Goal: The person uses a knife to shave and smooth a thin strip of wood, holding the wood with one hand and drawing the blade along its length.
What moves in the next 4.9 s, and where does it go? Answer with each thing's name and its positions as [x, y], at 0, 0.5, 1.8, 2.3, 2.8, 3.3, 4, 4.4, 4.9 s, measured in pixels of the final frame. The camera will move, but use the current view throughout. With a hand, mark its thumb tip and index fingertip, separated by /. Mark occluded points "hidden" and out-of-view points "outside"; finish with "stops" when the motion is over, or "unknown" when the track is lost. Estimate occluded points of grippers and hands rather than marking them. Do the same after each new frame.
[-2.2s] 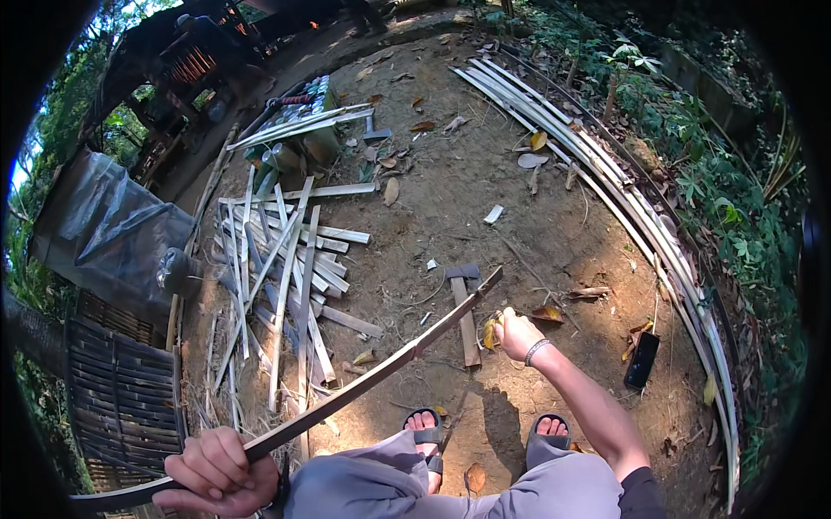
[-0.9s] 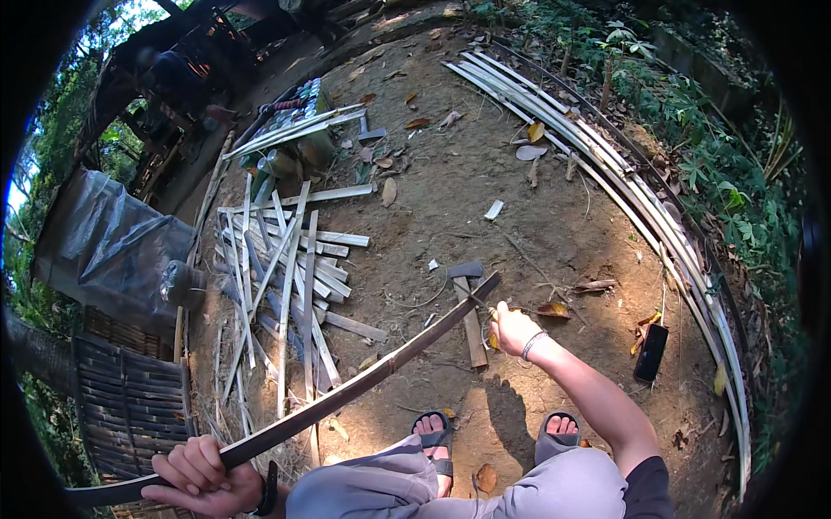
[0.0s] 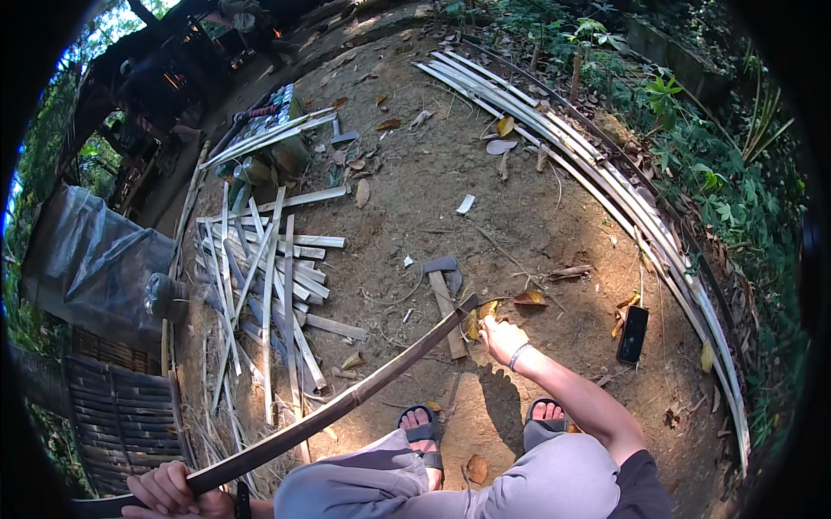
long bamboo strip: [318, 419] [327, 411] [325, 420] [287, 426] [293, 427] [292, 427] [300, 422] [301, 415] [308, 415]
yellow-handled knife: [475, 311] [465, 324] [476, 318] [396, 377] [376, 401] [391, 386] [436, 366] [422, 368] [433, 358]
left hand: [125, 506]/[156, 505] [119, 506]/[153, 508] outside [133, 504]/[154, 484] [132, 505]/[154, 487] [131, 505]/[155, 484] [130, 497]/[158, 482] [128, 485]/[154, 471] [130, 491]/[160, 482]
right hand: [476, 336]/[486, 332] [473, 339]/[484, 336] [481, 336]/[492, 332] [425, 402]/[433, 388] [407, 429]/[415, 413] [417, 416]/[427, 403] [443, 387]/[457, 379] [436, 393]/[447, 379] [446, 376]/[457, 369]

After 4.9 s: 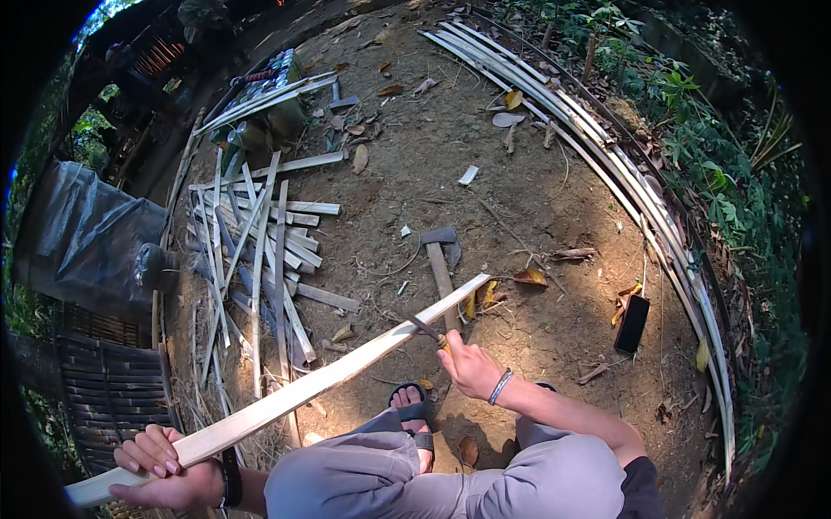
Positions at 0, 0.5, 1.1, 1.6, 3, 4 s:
long bamboo strip: [296, 393] [297, 394] [306, 389] [318, 378] [117, 401] [338, 350]
yellow-handled knife: [431, 332] [453, 318] [434, 322] [484, 302] [488, 255] [435, 306]
left hand: [113, 481]/[142, 470] [111, 486]/[140, 475] [113, 487]/[141, 473] [109, 479]/[139, 468] [85, 435]/[98, 405] [141, 433]/[189, 439]
right hand: [444, 353]/[456, 345] [455, 341]/[467, 335] [446, 342]/[458, 336] [475, 320]/[488, 315] [493, 298]/[507, 297] [456, 333]/[474, 331]

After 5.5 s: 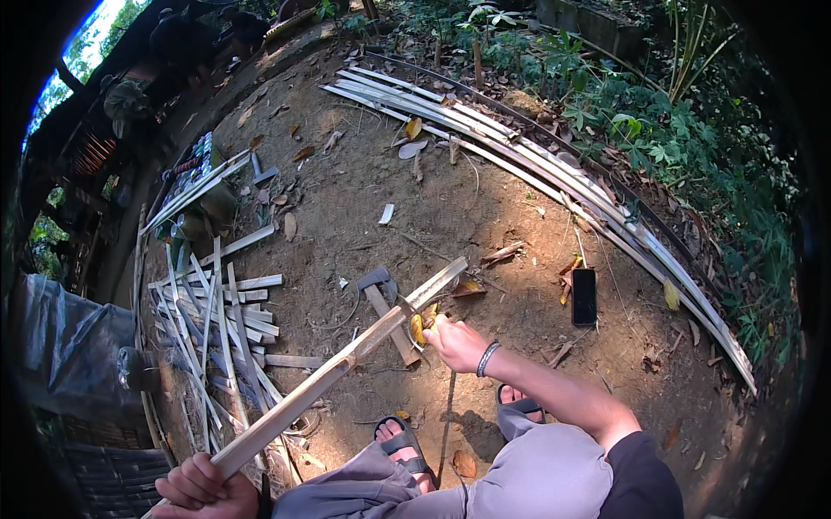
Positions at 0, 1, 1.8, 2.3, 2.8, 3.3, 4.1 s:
long bamboo strip: [318, 385] [308, 406] [306, 404] [307, 404] [308, 403] stops
yellow-handled knife: [415, 313] [409, 335] [393, 349] [417, 321] [409, 333] [438, 311] [415, 321]
left hand: [155, 515]/[194, 509] [142, 518]/outside stops
right hand: [436, 331]/[442, 332] [416, 355]/[433, 351] [409, 362]/[426, 353] [427, 341]/[441, 333] [422, 347]/[437, 339] [441, 334]/[450, 327] [432, 339]/[440, 330]

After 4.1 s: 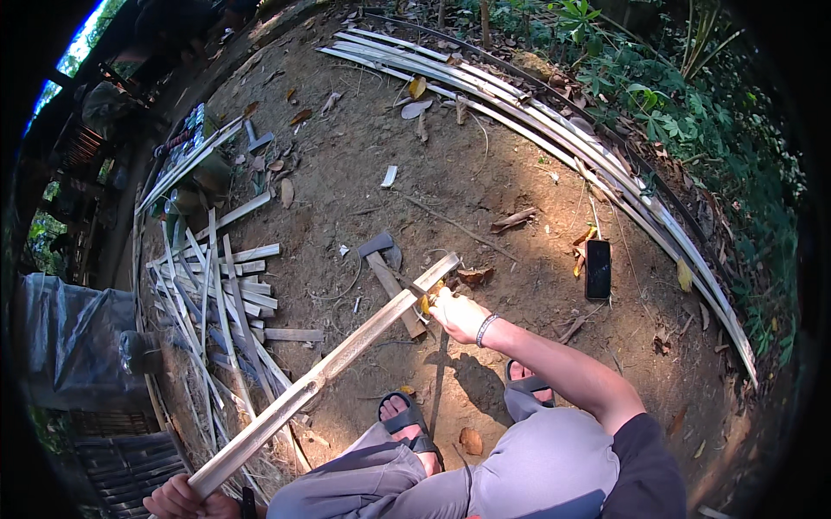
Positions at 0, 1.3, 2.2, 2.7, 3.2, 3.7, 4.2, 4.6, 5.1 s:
long bamboo strip: [309, 384] [313, 384] [318, 410] [291, 440] [315, 437] [322, 431] [320, 439] stops
yellow-handled knife: [418, 292] [444, 280] [389, 341] [385, 355] [410, 346] [397, 351] [385, 369] [424, 339] [438, 302]
right hand: [436, 311]/[444, 302] [452, 302]/[456, 300] [425, 353]/[438, 338] [422, 381]/[430, 360] [439, 377]/[449, 360] [437, 377]/[443, 360] [433, 386]/[440, 366] [450, 361]/[458, 344] [457, 340]/[468, 327]

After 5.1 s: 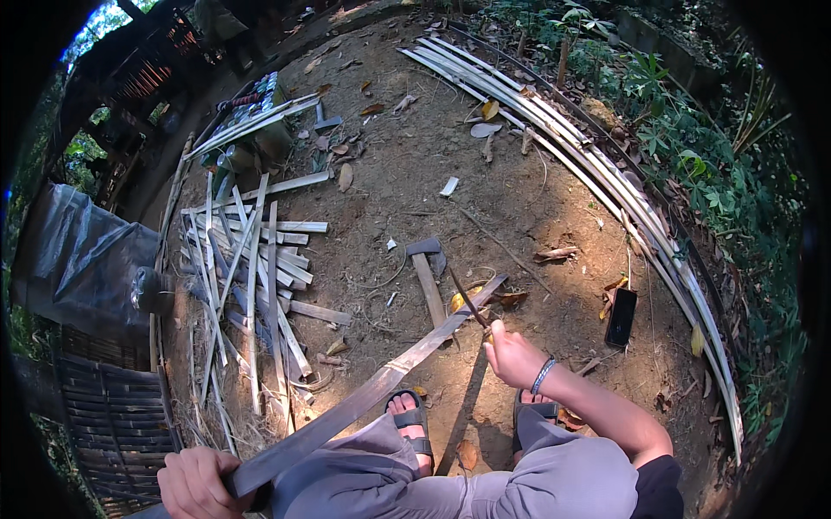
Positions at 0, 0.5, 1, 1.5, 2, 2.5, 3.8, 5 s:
long bamboo strip: [348, 409] [359, 397] [378, 387] [372, 389] [370, 386] [361, 386] stops
yellow-handled knife: [474, 310] [457, 326] [497, 300] [431, 359] [450, 335] [438, 342] [462, 313] [479, 308]
left hand: outside outside outside outside outside [166, 518]/outside [155, 506]/[188, 509] [163, 514]/[204, 515]
right hand: [484, 349]/[496, 339] [479, 353]/[491, 341] [495, 332]/[506, 325] [463, 381]/[476, 367] [468, 370]/[481, 350] [469, 380]/[477, 355] [491, 344]/[484, 314] [501, 334]/[505, 323]

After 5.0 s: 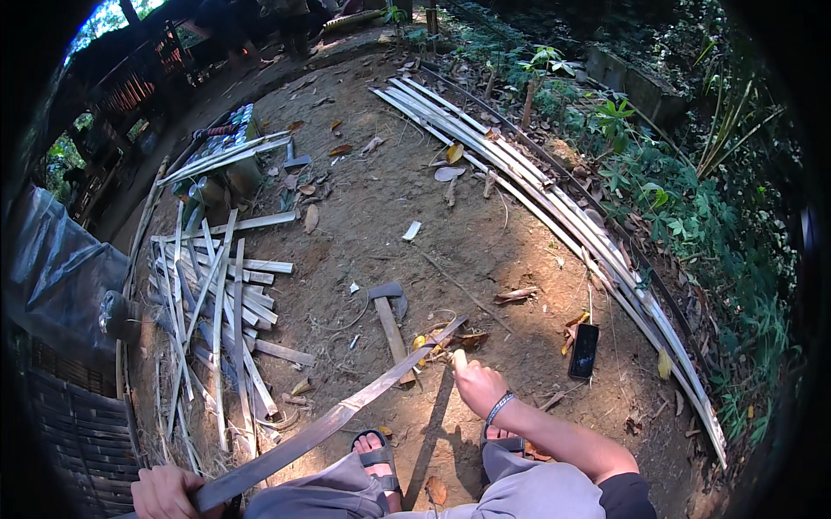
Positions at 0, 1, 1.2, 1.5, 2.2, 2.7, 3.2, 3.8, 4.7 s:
long bamboo strip: [325, 426] [327, 419] [334, 417] [334, 416] [332, 413] [327, 416] [294, 430] [276, 438] [251, 471]
yellow-handled knife: [441, 350] [431, 350] [465, 328] [459, 333] [456, 330] [473, 323] [443, 331] [364, 395] [432, 341]
right hand: [464, 375]/[467, 364] [453, 379]/[460, 366] [470, 360]/[476, 351] [472, 358]/[478, 349] [478, 352]/[480, 345] [485, 344]/[488, 338] [461, 365]/[461, 352] [410, 432]/[408, 398] [454, 375]/[462, 367]

